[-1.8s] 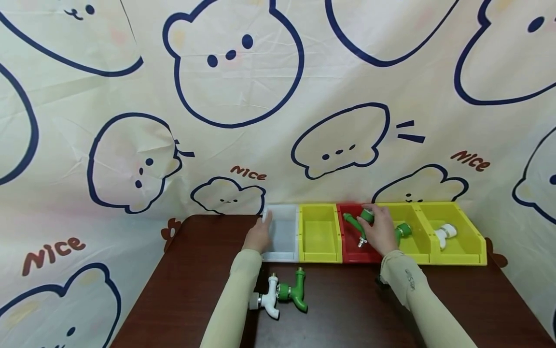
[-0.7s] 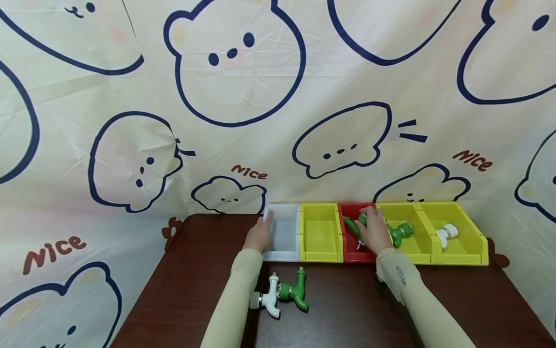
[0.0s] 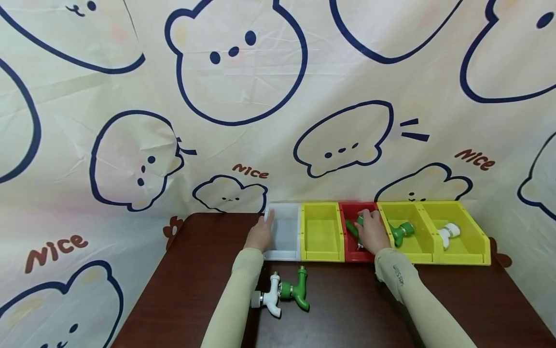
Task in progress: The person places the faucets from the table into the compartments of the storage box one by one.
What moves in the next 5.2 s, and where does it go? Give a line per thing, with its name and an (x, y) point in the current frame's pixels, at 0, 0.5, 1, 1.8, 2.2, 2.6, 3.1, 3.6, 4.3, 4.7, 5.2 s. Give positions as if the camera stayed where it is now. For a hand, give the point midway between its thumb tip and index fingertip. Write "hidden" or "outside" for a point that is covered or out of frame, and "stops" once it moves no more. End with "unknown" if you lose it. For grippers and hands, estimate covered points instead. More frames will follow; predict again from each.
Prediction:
right hand: (351, 218) (353, 220) (354, 224) (356, 230) (352, 232) (350, 233) (350, 234) (350, 236) (350, 237) (350, 238) (353, 223)

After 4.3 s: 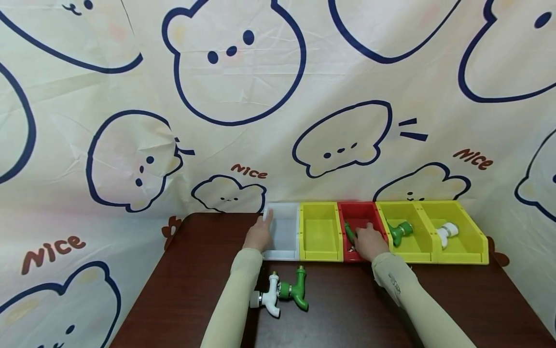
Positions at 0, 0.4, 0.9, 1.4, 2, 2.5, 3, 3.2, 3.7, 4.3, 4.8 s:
green faucet: (296, 290) (296, 290) (296, 290) (296, 290) (296, 290) (296, 290) (296, 290) (296, 290) (299, 290) (300, 284) (302, 280)
left hand: (265, 223) (265, 223) (265, 223) (266, 223) (270, 215) (278, 219) (300, 267) (296, 287) (293, 292) (296, 286) (302, 274)
right hand: (348, 237) (349, 238) (352, 223) (364, 211) (365, 214) stops

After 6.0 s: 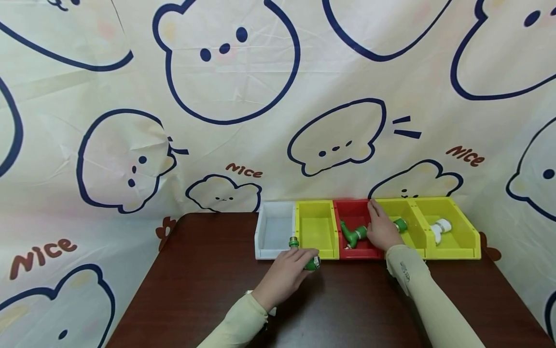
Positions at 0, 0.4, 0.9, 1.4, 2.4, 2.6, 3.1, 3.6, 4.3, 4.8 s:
green faucet: (304, 256) (306, 256) (311, 241) (317, 229) (319, 224) (319, 225) (320, 227) (321, 230) (323, 233) (325, 234)
left hand: (311, 263) (313, 262) (318, 246) (321, 231) (322, 225) (322, 226) (322, 229) (322, 232) stops

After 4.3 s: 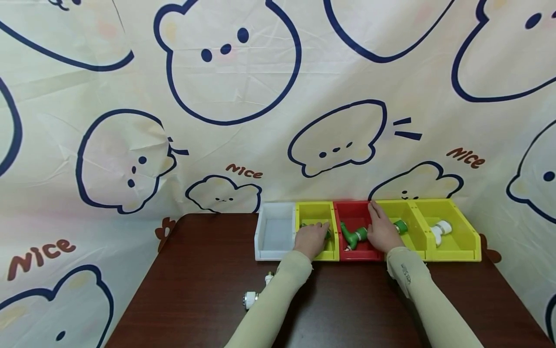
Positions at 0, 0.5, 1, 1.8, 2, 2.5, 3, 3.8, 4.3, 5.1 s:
white faucet: (252, 299) (252, 299) (252, 299) (252, 299) (252, 299) (252, 299) (262, 296) (259, 294) (262, 274) (277, 228)
left hand: (322, 234) (320, 235) (319, 233) (312, 237) (295, 249) (260, 291) (259, 296) (263, 288) (265, 264) (281, 237)

